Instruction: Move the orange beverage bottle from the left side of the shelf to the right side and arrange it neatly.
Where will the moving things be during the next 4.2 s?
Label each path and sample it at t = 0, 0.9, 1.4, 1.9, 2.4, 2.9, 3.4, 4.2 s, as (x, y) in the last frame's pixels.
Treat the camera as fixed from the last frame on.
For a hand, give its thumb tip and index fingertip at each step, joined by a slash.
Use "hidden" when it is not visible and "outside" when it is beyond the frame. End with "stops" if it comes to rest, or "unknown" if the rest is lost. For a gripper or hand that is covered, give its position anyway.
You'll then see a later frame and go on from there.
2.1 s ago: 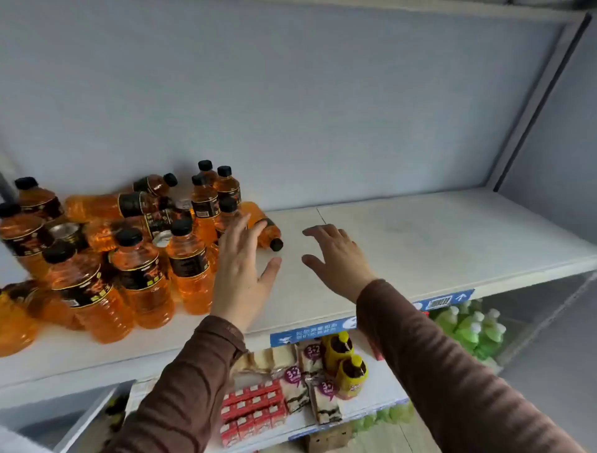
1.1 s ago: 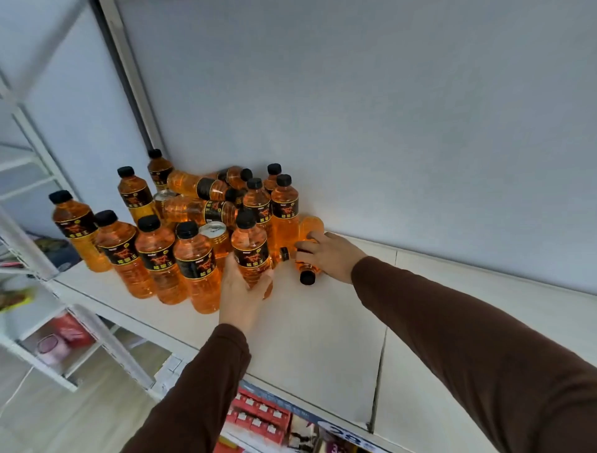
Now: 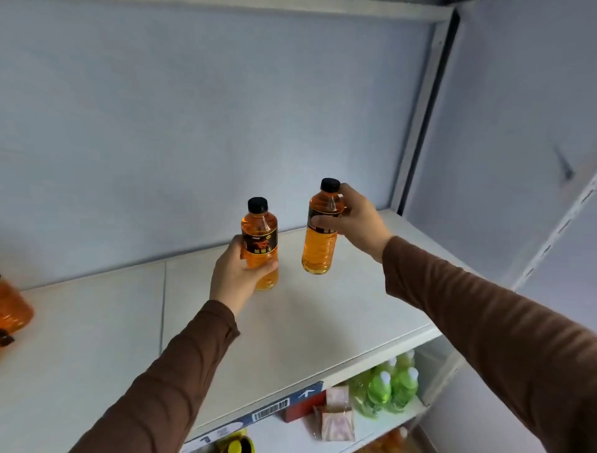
orange drink bottle with black cap: (260, 243) (389, 199) (384, 193) stops
orange drink bottle with black cap: (323, 227) (424, 194) (404, 190) (406, 192) (403, 192) stops
left hand: (277, 261)/(260, 239) (400, 213)/(383, 199) (395, 206)/(379, 195) (392, 216)/(377, 204) (392, 215)/(377, 205) (371, 228)/(352, 206) (288, 260)/(270, 232) outside
right hand: (313, 220)/(322, 193) (416, 186)/(423, 172) (400, 187)/(405, 169) (404, 175)/(403, 166) (405, 174)/(401, 165) (405, 156)/(396, 146) (313, 229)/(302, 209) outside

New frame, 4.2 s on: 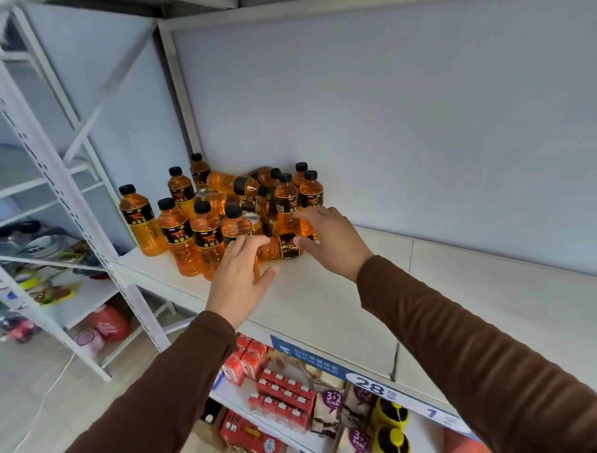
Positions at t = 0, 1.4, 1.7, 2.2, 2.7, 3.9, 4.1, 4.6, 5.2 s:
orange drink bottle with black cap: (209, 240) (228, 244) (307, 256) outside outside outside outside outside outside
orange drink bottle with black cap: (236, 230) (262, 254) (345, 284) outside outside outside outside outside outside
left hand: (275, 266)/(270, 241) (248, 263)/(245, 239) (326, 286)/(323, 258) outside outside outside outside outside outside
right hand: (297, 236)/(295, 214) (269, 226)/(284, 224) (360, 251)/(377, 246) outside outside outside outside outside outside

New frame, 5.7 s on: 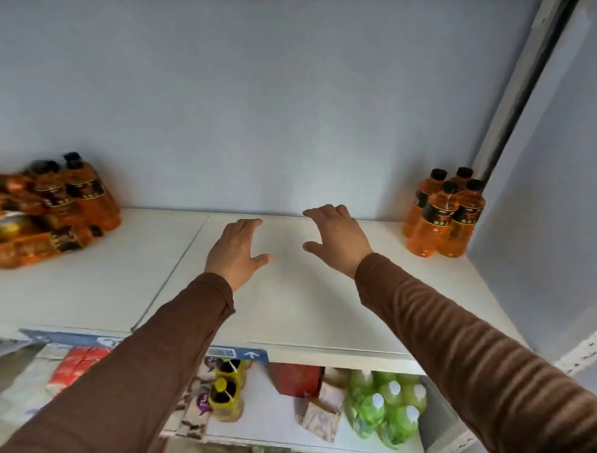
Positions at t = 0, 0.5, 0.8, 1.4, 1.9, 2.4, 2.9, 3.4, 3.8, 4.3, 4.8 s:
orange drink bottle with black cap: (49, 245) (49, 245) (49, 245) (56, 243) (48, 240) (39, 221) (44, 221) (134, 239) (293, 290) (414, 260) (441, 235)
orange drink bottle with black cap: (93, 194) (93, 194) (93, 194) (93, 194) (101, 196) (119, 212) (118, 213) (197, 240) (368, 306) (486, 271) (480, 235)
left hand: (270, 254)/(257, 219) (75, 269)/(68, 234) (40, 253)/(35, 222) (51, 252)/(50, 232) (48, 252)/(52, 232) (60, 236)/(54, 211) (54, 234)/(78, 217) (149, 259)/(165, 234) (308, 316)/(316, 282) (428, 278)/(421, 251) (456, 253)/(443, 231)
right hand: (306, 243)/(307, 211) (118, 260)/(126, 226) (92, 242)/(100, 213) (74, 196)/(98, 172) (76, 187)/(95, 173) (95, 202)/(112, 178) (100, 187)/(119, 186) (183, 210)/(205, 206) (367, 266)/(388, 261) (494, 235)/(516, 229) (478, 206)/(490, 203)

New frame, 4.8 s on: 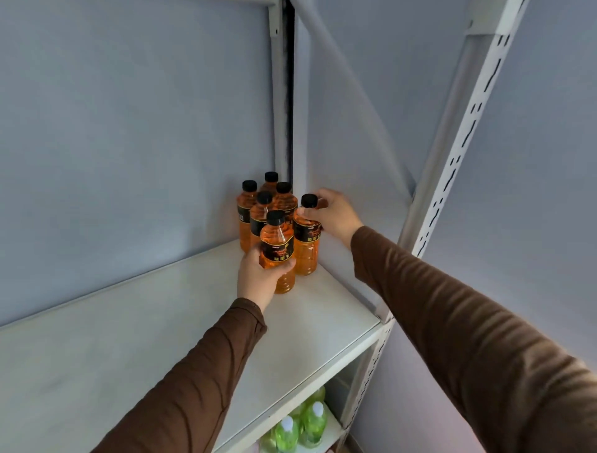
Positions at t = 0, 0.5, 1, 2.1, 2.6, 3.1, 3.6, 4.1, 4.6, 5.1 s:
orange drink bottle with black cap: (277, 251) (281, 244) (281, 242) (278, 234) stops
orange drink bottle with black cap: (307, 234) (303, 233) (304, 232) (303, 222) stops
left hand: (296, 259)/(277, 241) (297, 256)/(268, 241) (295, 268)/(270, 249) (145, 369)/(112, 336) outside unknown
right hand: (296, 210)/(303, 203) (294, 210)/(300, 201) (314, 194)/(303, 189) (179, 325)/(164, 289) outside unknown

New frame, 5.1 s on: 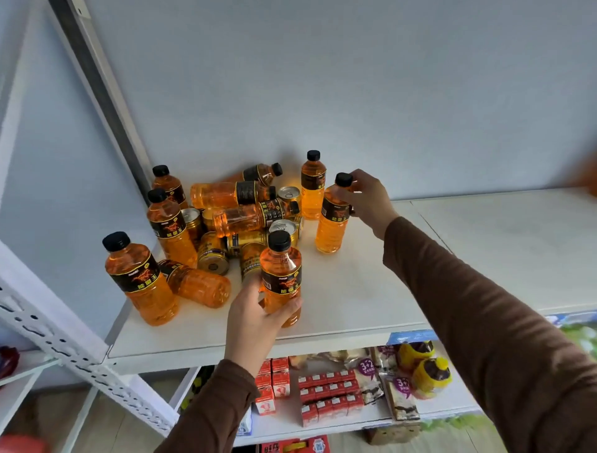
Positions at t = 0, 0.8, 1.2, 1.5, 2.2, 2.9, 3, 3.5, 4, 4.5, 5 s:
orange drink bottle with black cap: (281, 279) outside outside outside outside outside outside outside outside stops
orange drink bottle with black cap: (335, 213) outside outside outside outside outside outside outside outside stops
left hand: (301, 298)/(276, 269) outside outside outside outside outside outside outside outside outside (508, 285)/(478, 252)
right hand: (332, 186)/(340, 184) outside outside outside outside outside outside outside outside outside (557, 244)/(537, 220)

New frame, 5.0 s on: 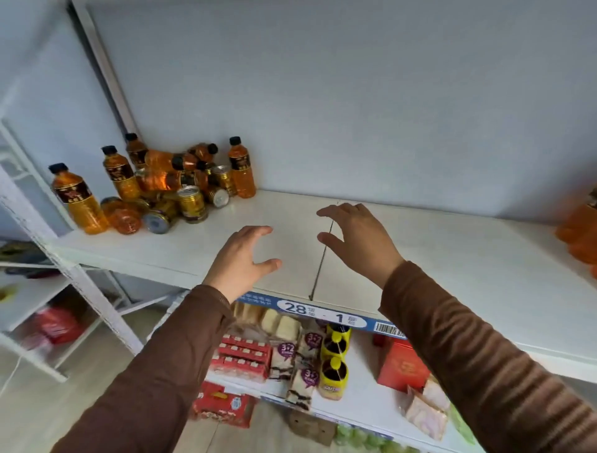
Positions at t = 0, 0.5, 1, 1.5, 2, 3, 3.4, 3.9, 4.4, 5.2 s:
orange drink bottle with black cap: (173, 180) (173, 180) (173, 180) (177, 175) (177, 143) (433, 219) (506, 209) (524, 198) (533, 198) (530, 198)
orange drink bottle with black cap: (242, 168) (242, 168) (242, 168) (240, 169) (245, 159) (493, 236) (547, 221) (556, 204) stops
left hand: (279, 260)/(271, 229) (189, 204)/(189, 181) (177, 184)/(178, 163) (178, 188)/(181, 170) (193, 162)/(183, 143) (448, 231)/(441, 212) (521, 222)/(510, 197) (535, 213)/(523, 190) (543, 213)/(526, 192) (533, 228)/(515, 207)
right hand: (321, 233)/(320, 211) (242, 189)/(244, 176) (230, 157)/(245, 145) (226, 160)/(241, 148) (232, 143)/(246, 135) (489, 203)/(507, 195) (556, 186)/(566, 184) (566, 173)/(583, 176) (580, 175)/(586, 166) (582, 174)/(581, 166)

